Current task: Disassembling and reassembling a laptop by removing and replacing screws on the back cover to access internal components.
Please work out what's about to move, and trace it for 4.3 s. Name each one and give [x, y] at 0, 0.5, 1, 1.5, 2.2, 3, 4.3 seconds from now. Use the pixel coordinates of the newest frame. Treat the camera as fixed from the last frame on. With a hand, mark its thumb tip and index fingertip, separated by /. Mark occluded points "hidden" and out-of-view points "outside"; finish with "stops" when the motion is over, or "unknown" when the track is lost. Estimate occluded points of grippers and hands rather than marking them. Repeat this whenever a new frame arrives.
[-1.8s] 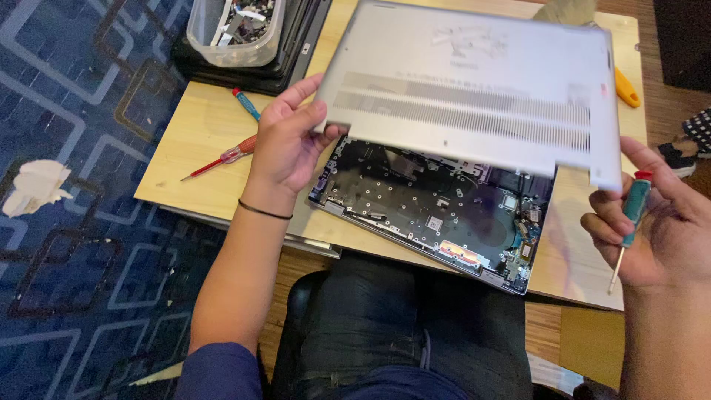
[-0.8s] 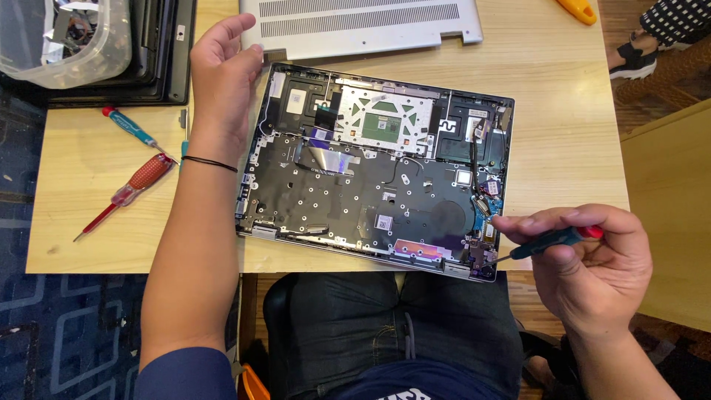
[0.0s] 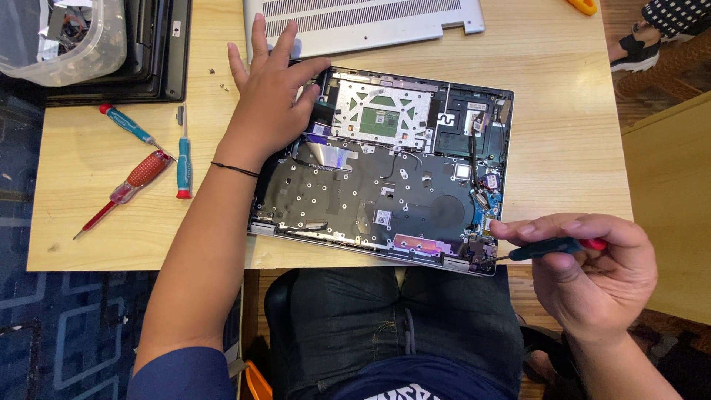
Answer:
teal screwdriver with red cap: [544, 248] [541, 249] [563, 218] [577, 208] [529, 240] [514, 215] [510, 218]
left hand: [313, 90]/[332, 70] [310, 89]/[324, 71] [305, 88]/[309, 78] [293, 95]/[293, 74] [291, 97]/[291, 76] [507, 225]/[527, 225] [523, 236]/[517, 229]
right hand: [557, 263]/[577, 236] [545, 265]/[564, 239] [578, 223]/[597, 190] [600, 201]/[619, 175] [531, 244]/[567, 241] [583, 277]/[510, 233] [587, 296]/[505, 243]

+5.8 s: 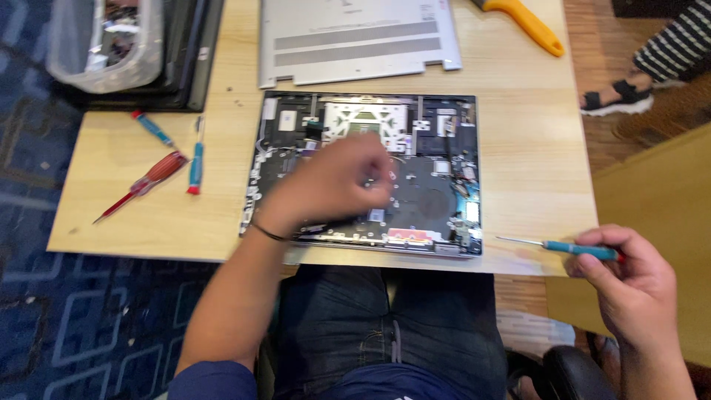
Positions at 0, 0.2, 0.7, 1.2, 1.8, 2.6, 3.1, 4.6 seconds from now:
silver laptop back cover: [358, 33] [358, 33] [358, 33] [358, 33] [355, 17] [355, 35] [353, 157] [368, 166]
teal screwdriver with red cap: [572, 249] [565, 245] [565, 241] [562, 239] [535, 106] [459, 61] [456, 223] [491, 186]
left hand: [382, 191]/[385, 187] [222, 119]/[232, 122] [99, 26]/[69, 25] [264, 65]/[271, 56] [281, 76]/[275, 39] [245, 67]/[218, 74] [242, 224]/[230, 194] [267, 251]/[247, 232]
right hand: [582, 259]/[585, 242] [577, 255]/[582, 238] [575, 251]/[583, 235] [574, 246]/[579, 232] [560, 112]/[545, 120] [484, 56]/[469, 73] [479, 235]/[465, 218] [510, 195]/[497, 189]

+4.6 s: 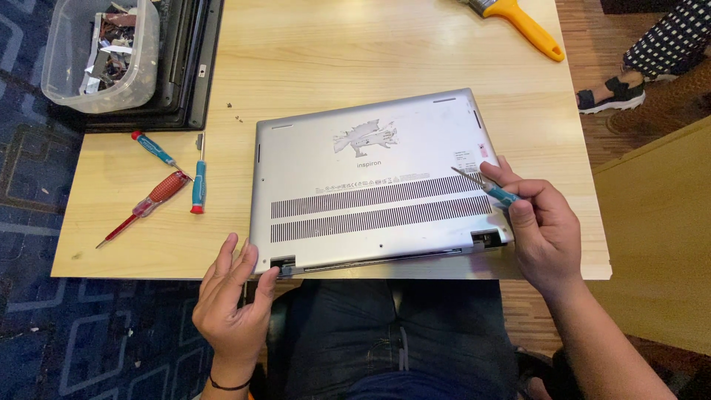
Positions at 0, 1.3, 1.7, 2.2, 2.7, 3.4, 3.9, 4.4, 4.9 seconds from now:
silver laptop back cover: [374, 180] [372, 185] [373, 183] [374, 191] [386, 221] [375, 161] [397, 110] [388, 115] [400, 121]
laptop body: [374, 189] [372, 190] [374, 185] [376, 193] [390, 221] [378, 160] [399, 110] [391, 110] [405, 116]
teal screwdriver with red cap: [497, 192] [479, 213] [476, 221] [481, 215] [537, 158] [529, 21] outside outside [301, 26]
left hand: [273, 267]/[254, 250] [280, 277]/[275, 250] [282, 275]/[280, 244] [285, 294]/[289, 268] [314, 313]/[323, 313] [278, 266]/[266, 230] [228, 103]/[243, 107] [223, 108]/[232, 110] [236, 130]/[240, 125]
right hand: [517, 201]/[503, 195] [493, 224]/[492, 215] [495, 232]/[489, 225] [500, 229]/[500, 204] [549, 171]/[554, 158] [516, 33]/[499, 31] outside outside [289, 35]/[344, 43]

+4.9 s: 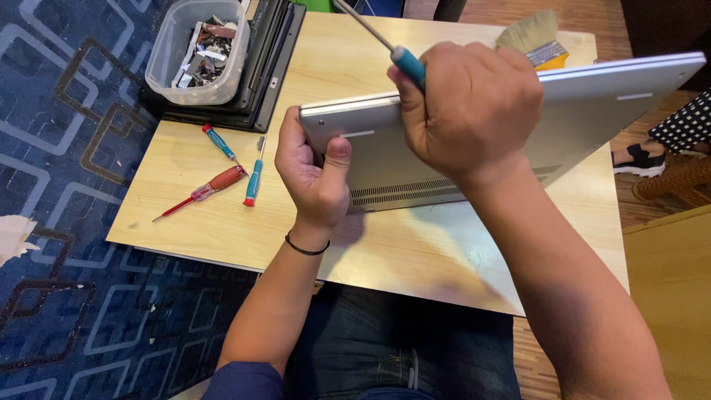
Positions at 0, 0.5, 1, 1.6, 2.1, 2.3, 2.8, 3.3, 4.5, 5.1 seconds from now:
silver laptop back cover: [478, 150] [466, 145] [456, 141] [453, 116] [438, 136] [433, 168] [426, 183] stops
laptop body: [478, 147] [466, 141] [456, 139] [452, 118] [438, 137] [433, 170] [425, 185] stops
teal screwdriver with red cap: [407, 63] [574, 63] [591, 102] [602, 130] [606, 160] [598, 193] [651, 273] [602, 264] [592, 253] [577, 235]
left hand: [340, 137]/[332, 133] [337, 171]/[340, 169] [334, 170]/[342, 171] [334, 124]/[343, 150] [355, 135]/[332, 123] [350, 161]/[330, 147] [379, 212]/[365, 172] [516, 264]/[536, 245] [517, 249]/[525, 244] [560, 249]/[559, 239]
right hand: [398, 69]/[436, 81] [565, 58]/[584, 58] outside/[676, 55] [596, 127]/[571, 144] [596, 162]/[580, 157] [589, 197]/[573, 186] [633, 275]/[634, 262] [587, 266]/[587, 270] [574, 258]/[574, 260] [592, 250]/[574, 233]

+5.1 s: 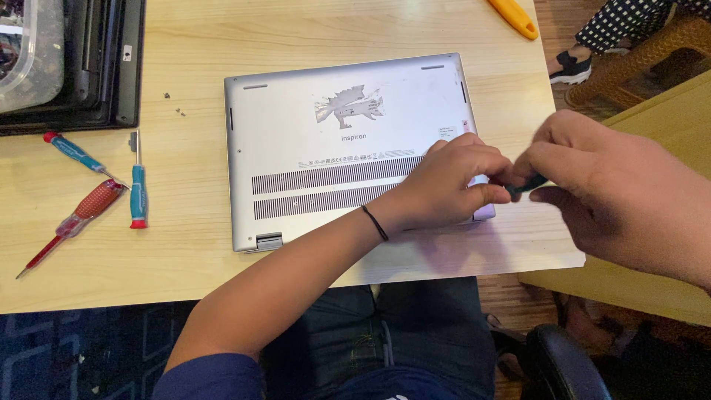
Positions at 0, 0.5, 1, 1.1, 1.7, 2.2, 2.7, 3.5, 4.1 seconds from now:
teal screwdriver with red cap: [527, 184] [513, 205] [515, 200] [520, 195] [518, 195] [519, 203] [525, 196] stops
left hand: [511, 200]/[508, 187] [511, 208]/[520, 198] [516, 208]/[517, 192] [528, 225]/[520, 190] [506, 202]/[509, 192] [516, 211]/[511, 196] [523, 211]/[515, 190] [517, 204]/[524, 187] [531, 213]/[518, 191]
right hand: [543, 198]/[524, 183] [531, 220]/[528, 198] [546, 208]/[543, 188] [537, 193]/[550, 175] [517, 202]/[546, 183] [506, 221]/[537, 183] [511, 220]/[511, 123] [506, 217]/[511, 135] [507, 211]/[511, 140]

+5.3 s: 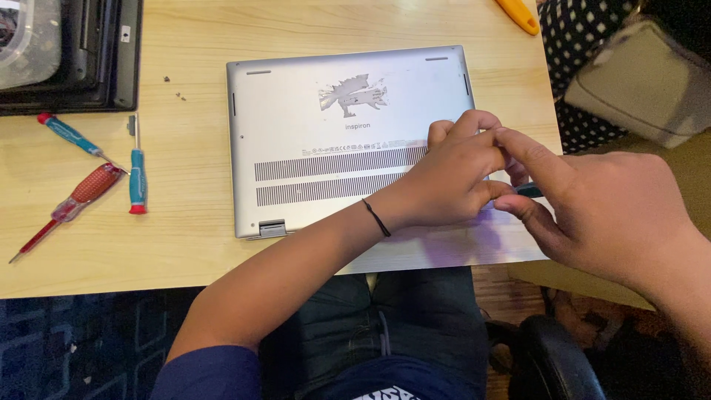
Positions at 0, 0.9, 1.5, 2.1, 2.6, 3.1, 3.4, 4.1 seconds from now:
teal screwdriver with red cap: [527, 191] [259, 218] [249, 218] [249, 222] [224, 228] [231, 225] [235, 223] [247, 225]
left hand: [513, 195]/[515, 186] [259, 198]/[264, 188] [241, 196]/[245, 198] [229, 219]/[234, 201] [217, 250]/[220, 210] [231, 222]/[229, 206] [234, 239]/[234, 204] [234, 234]/[245, 214]
right hand: [503, 203]/[504, 136] [268, 221]/[265, 213] [259, 216]/[256, 210] [246, 215]/[262, 168] [236, 226]/[239, 195] [247, 211]/[258, 193] [241, 217]/[252, 197] [266, 227]/[255, 204]

